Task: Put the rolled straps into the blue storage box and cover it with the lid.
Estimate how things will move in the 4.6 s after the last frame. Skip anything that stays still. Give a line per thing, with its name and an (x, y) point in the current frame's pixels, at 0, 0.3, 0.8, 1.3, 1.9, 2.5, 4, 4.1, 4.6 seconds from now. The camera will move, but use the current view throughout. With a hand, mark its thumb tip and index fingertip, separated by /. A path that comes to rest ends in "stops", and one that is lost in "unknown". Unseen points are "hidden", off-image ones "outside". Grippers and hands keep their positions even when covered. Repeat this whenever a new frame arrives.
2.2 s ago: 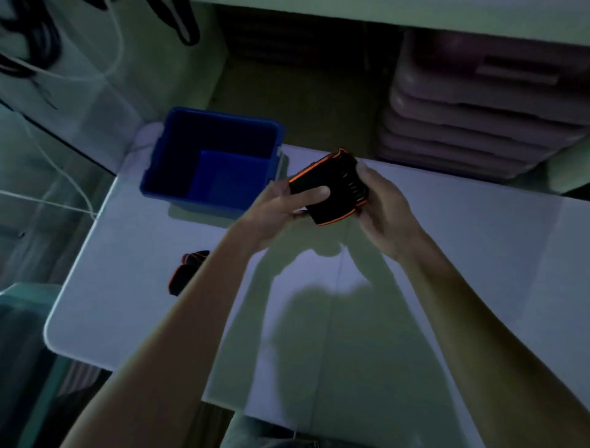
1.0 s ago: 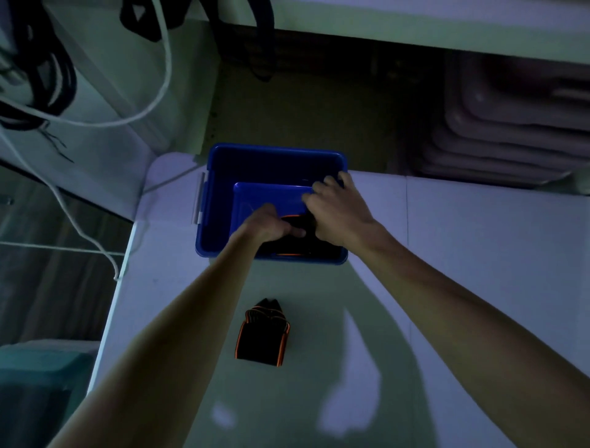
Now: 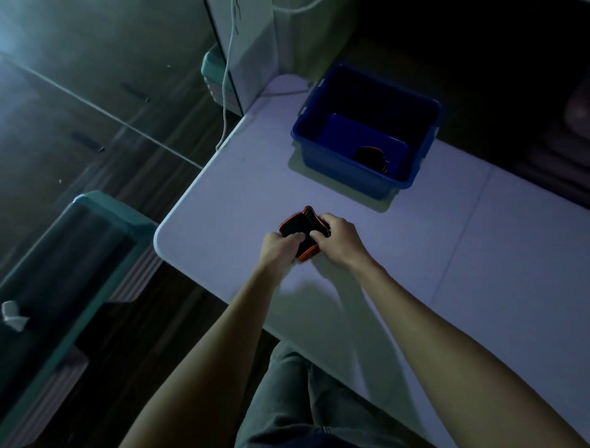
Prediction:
black and orange rolled strap: (303, 232) (328, 169) (348, 119) (345, 135) (418, 122) (418, 122) (418, 122) (418, 122) hidden
blue lid with handle: hidden hidden hidden hidden hidden hidden hidden outside (374, 116)
left hand: (301, 237)/(299, 244) (323, 176)/(315, 174) (341, 131)/(324, 109) (329, 140)/(327, 141) outside unknown
right hand: (315, 231)/(317, 229) (339, 177)/(346, 164) (357, 141)/(354, 143) (359, 143)/(358, 149) outside unknown

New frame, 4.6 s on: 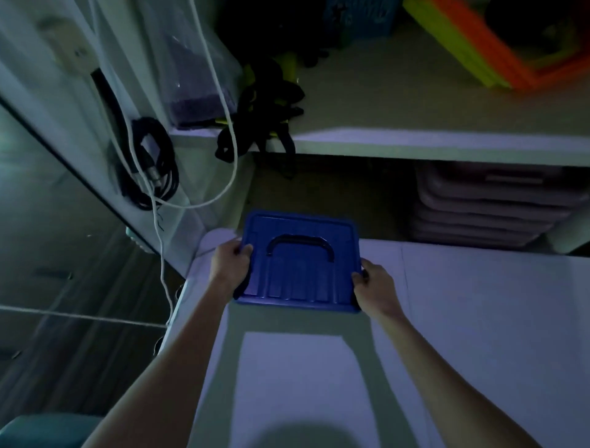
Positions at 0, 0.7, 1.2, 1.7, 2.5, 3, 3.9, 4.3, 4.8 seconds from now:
blue storage box: (298, 306) (298, 306) (298, 306) (298, 306) (298, 306) (298, 306) (298, 306) (326, 301) (422, 292)
blue lid with handle: (300, 260) (295, 258) (294, 259) (294, 258) (294, 258) (294, 258) (294, 258) (328, 261) (425, 251)
left hand: (248, 246)/(251, 253) (248, 247)/(246, 249) (329, 257)/(325, 230) (332, 256)/(325, 228) (332, 259)/(326, 232) (232, 254)/(239, 258) (255, 250)/(240, 261) (279, 252)/(273, 262) (369, 250)/(370, 255)
right hand: (358, 275)/(349, 273) (347, 266)/(350, 265) (341, 269)/(343, 271) (356, 260)/(353, 261) (336, 253)/(346, 258) (257, 261)/(261, 236) (280, 252)/(281, 230) (378, 264)/(377, 269) (487, 266)/(471, 258)

